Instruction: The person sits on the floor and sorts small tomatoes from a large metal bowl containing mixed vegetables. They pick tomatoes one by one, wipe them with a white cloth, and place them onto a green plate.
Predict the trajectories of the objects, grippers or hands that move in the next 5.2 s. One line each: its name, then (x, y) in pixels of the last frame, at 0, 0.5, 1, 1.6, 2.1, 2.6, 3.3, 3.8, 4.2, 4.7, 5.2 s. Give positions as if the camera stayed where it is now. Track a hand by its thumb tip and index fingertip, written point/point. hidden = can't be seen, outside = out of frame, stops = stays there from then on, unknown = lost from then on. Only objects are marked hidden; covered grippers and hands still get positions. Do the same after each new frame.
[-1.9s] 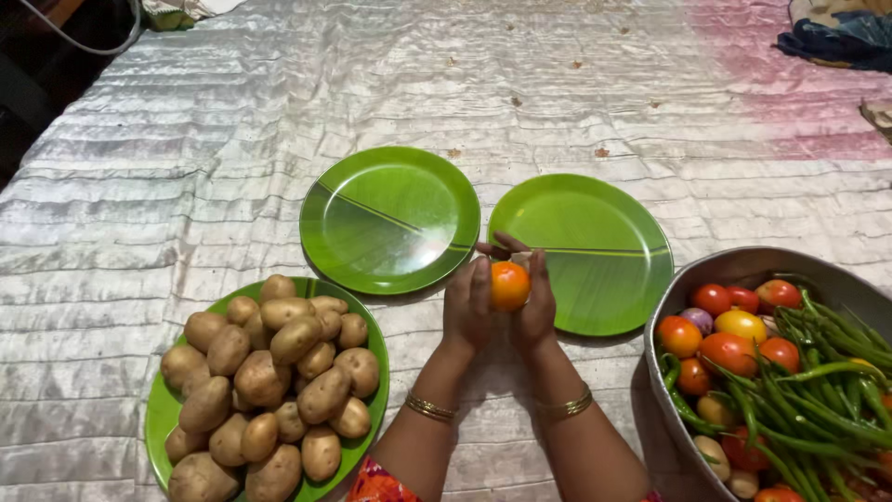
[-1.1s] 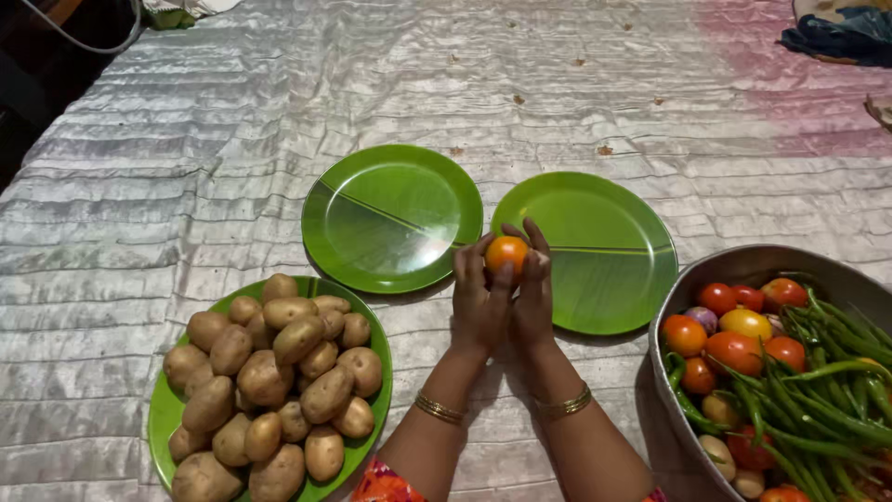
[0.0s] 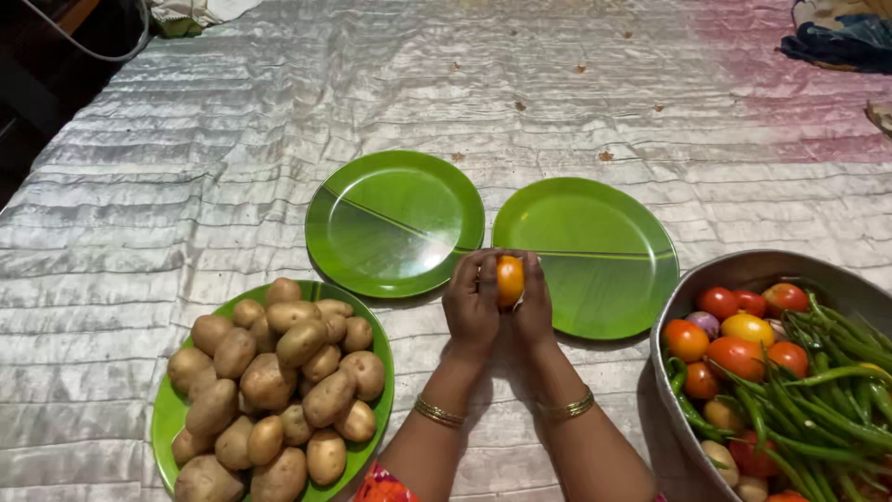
small orange tomato: (509, 279) (510, 275) (509, 269) (514, 283) (505, 276) (522, 277) (508, 318) (499, 310) (519, 303) (504, 270) (529, 268)
small white cloth: (517, 304) (530, 283) (543, 261) (536, 260) (531, 270) (541, 280) (556, 295) (546, 289) (539, 284) (529, 277) (537, 274)
left hand: (491, 261)/(497, 252) (538, 281)/(501, 247) (510, 270)/(503, 239) (511, 271)/(514, 251) (483, 264)/(491, 248) (540, 290)/(510, 256) (483, 290)/(510, 282) (468, 277)/(505, 265) (487, 285)/(509, 267) (469, 264)/(475, 249) (530, 387)/(560, 378)
right hand: (536, 257)/(502, 255) (545, 249)/(512, 257) (540, 258)/(507, 253) (561, 253)/(521, 256) (529, 268)/(503, 252) (569, 259)/(534, 258) (548, 289)/(526, 305) (503, 313)/(511, 278) (554, 283)/(527, 276) (486, 292)/(512, 245) (514, 281)/(541, 250)

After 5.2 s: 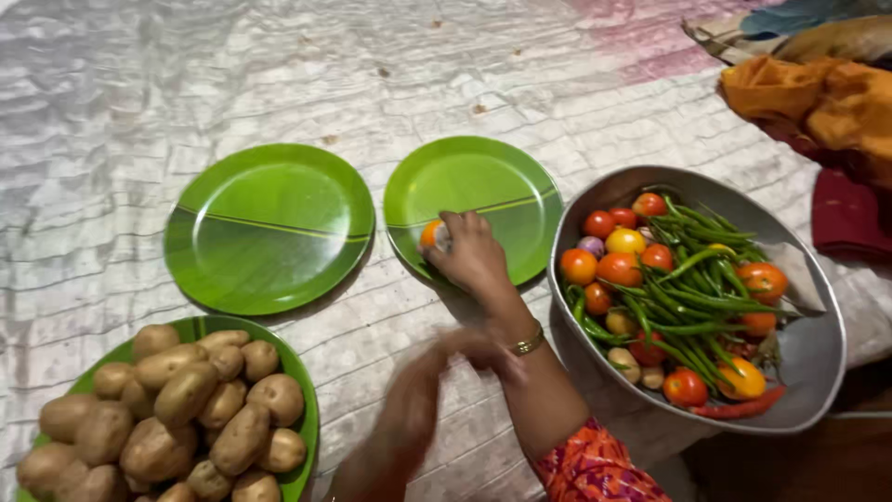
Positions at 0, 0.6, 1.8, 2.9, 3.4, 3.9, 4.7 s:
small orange tomato: (433, 234) (451, 248) stops
red-orange tomato: (620, 271) (620, 271) (620, 271) (623, 246) (619, 245) (626, 260) (435, 328)
small white cloth: (443, 238) (499, 207) hidden hidden hidden (567, 293) (469, 316)
left hand: (447, 353)/(475, 337) (377, 476)/(415, 434) (546, 414)/(515, 350) (529, 441)/(507, 412) (516, 429)/(504, 380) (519, 433)/(503, 375) (460, 333)/(418, 297)
right hand: (422, 250)/(442, 213) (495, 207)/(492, 185) (584, 295)/(586, 288) (575, 258)/(589, 235) (567, 260)/(588, 222) (583, 264)/(633, 240) (442, 301)/(424, 299)

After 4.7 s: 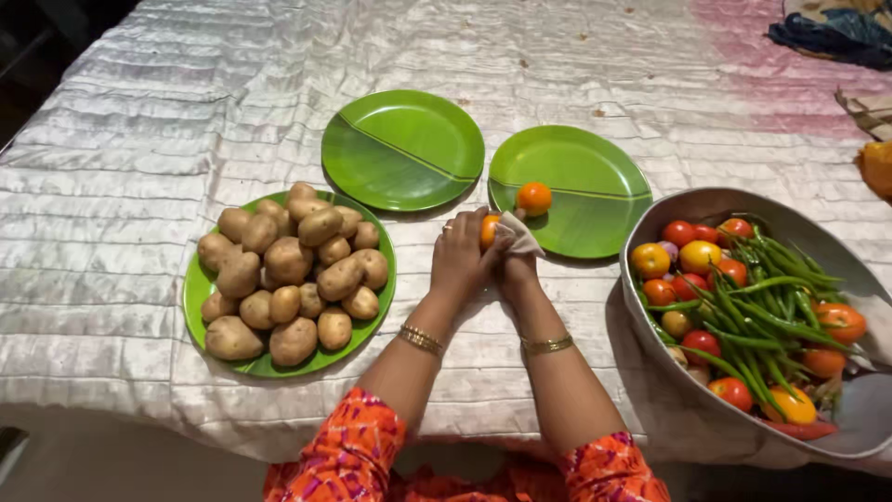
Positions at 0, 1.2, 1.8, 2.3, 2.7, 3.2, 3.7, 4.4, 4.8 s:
red-orange tomato: (491, 231) (496, 232) (479, 214) (486, 222) (500, 230) (472, 218) hidden hidden (490, 230)
small white cloth: (520, 236) (528, 219) (516, 220) (506, 228) (510, 212) (511, 221) hidden hidden hidden
left hand: (509, 240)/(484, 208) (496, 251)/(507, 211) (484, 232)/(469, 197) (491, 238)/(480, 207) (500, 238)/(495, 210) (483, 222)/(466, 201) (486, 248)/(503, 208) (499, 257)/(515, 216) (494, 253)/(482, 197)
right hand: (502, 215)/(487, 214) (528, 203)/(484, 211) (515, 200)/(484, 187) (519, 201)/(482, 202) (542, 200)/(494, 207) (505, 204)/(478, 195) (525, 203)/(471, 196) (505, 211)/(479, 201) (502, 206)/(489, 200)

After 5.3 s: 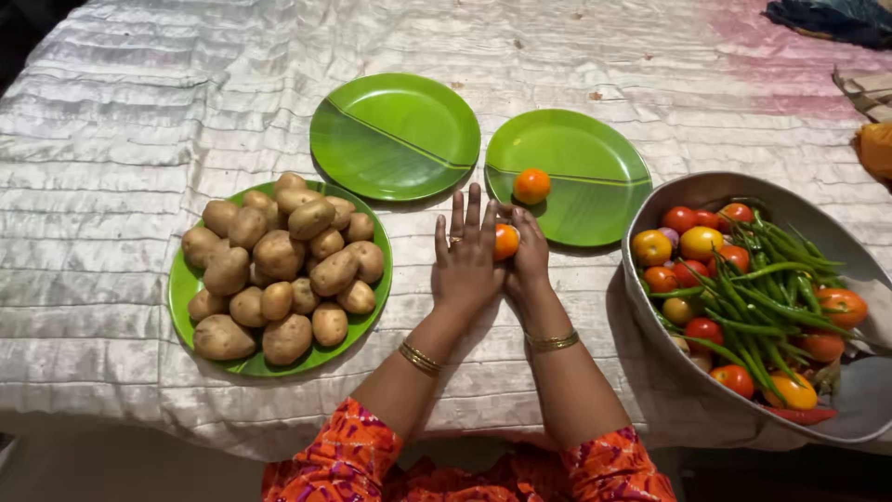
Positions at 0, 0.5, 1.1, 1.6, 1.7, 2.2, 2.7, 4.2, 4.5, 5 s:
red-orange tomato: (505, 241) (494, 241) (489, 240) (486, 231) (490, 232) (508, 259) (499, 246) (507, 231) (504, 223) (502, 217)
left hand: (501, 268)/(490, 205) (477, 249)/(471, 203) (489, 265)/(468, 211) (489, 250)/(494, 214) (493, 253)/(500, 218) (509, 274)/(511, 231) (505, 267)/(492, 206) (511, 265)/(515, 215) (504, 258)/(511, 211) (507, 257)/(517, 214)
right hand: (519, 209)/(504, 206) (503, 212)/(483, 212) (501, 212)/(480, 210) (523, 208)/(486, 205) (527, 206)/(491, 210) (521, 204)/(501, 224) (521, 205)/(496, 209) (540, 205)/(499, 215) (531, 205)/(493, 209) (538, 209)/(501, 202)

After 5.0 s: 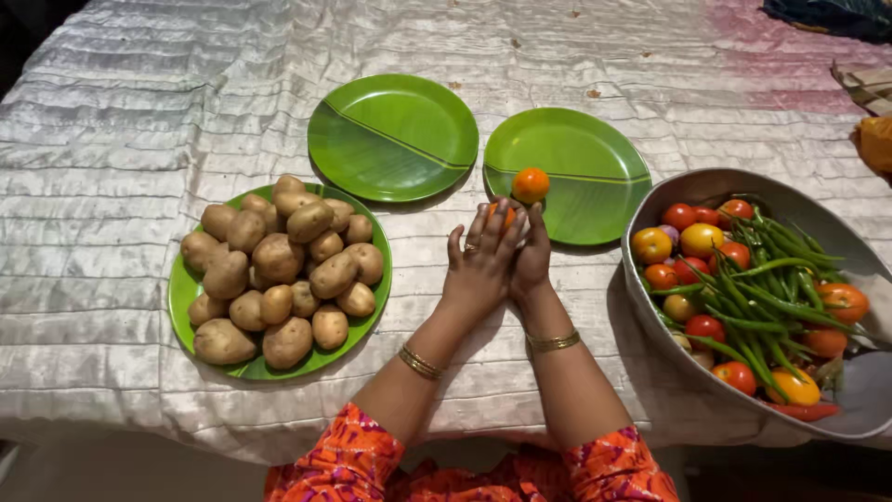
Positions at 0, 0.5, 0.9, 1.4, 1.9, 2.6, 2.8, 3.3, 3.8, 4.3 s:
red-orange tomato: (502, 216) (505, 229) (502, 235) (502, 231) (507, 233) (445, 235) (449, 236) (486, 232) stops
small white cloth: hidden hidden hidden hidden hidden hidden hidden hidden (495, 260) (510, 235)
left hand: (507, 256)/(517, 214) (513, 246)/(483, 204) (506, 242)/(490, 224) (513, 247)/(493, 212) (514, 249)/(505, 218) (417, 213)/(425, 198) (418, 211)/(427, 197) (452, 214)/(469, 206) (478, 222)/(483, 219) (475, 219)/(481, 216)
right hand: (538, 208)/(501, 202) (525, 209)/(514, 206) (528, 207)/(521, 204) (526, 207)/(499, 211) (527, 207)/(490, 219) (440, 257)/(427, 228) (438, 265)/(425, 227) (471, 234)/(476, 220) (519, 213)/(494, 223) (507, 219)/(487, 223)

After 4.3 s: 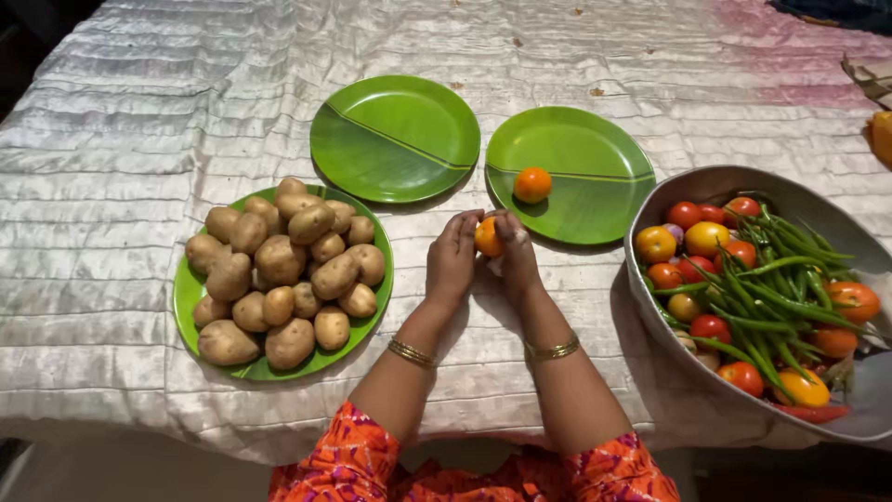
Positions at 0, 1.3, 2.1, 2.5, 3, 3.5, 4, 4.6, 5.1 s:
red-orange tomato: (489, 236) (499, 237) (499, 233) (491, 213) (489, 220) (518, 207) (571, 206) (547, 200) (547, 200)
small white cloth: (509, 234) (505, 263) (497, 263) (490, 255) (492, 250) (509, 239) (539, 245) (550, 284) (568, 265)
left hand: (472, 219)/(479, 215) (487, 229)/(479, 251) (475, 221)/(485, 244) (486, 225)/(484, 226) (472, 217)/(471, 200) (472, 233)/(472, 196) (492, 234)/(477, 205) (479, 224)/(478, 205) (475, 224)/(472, 206)
right hand: (505, 219)/(485, 222) (523, 211)/(495, 222) (523, 211)/(490, 221) (503, 213)/(495, 206) (511, 208)/(494, 212) (489, 221)/(504, 195) (536, 213)/(573, 198) (577, 241)/(594, 221) (508, 242)/(511, 241)

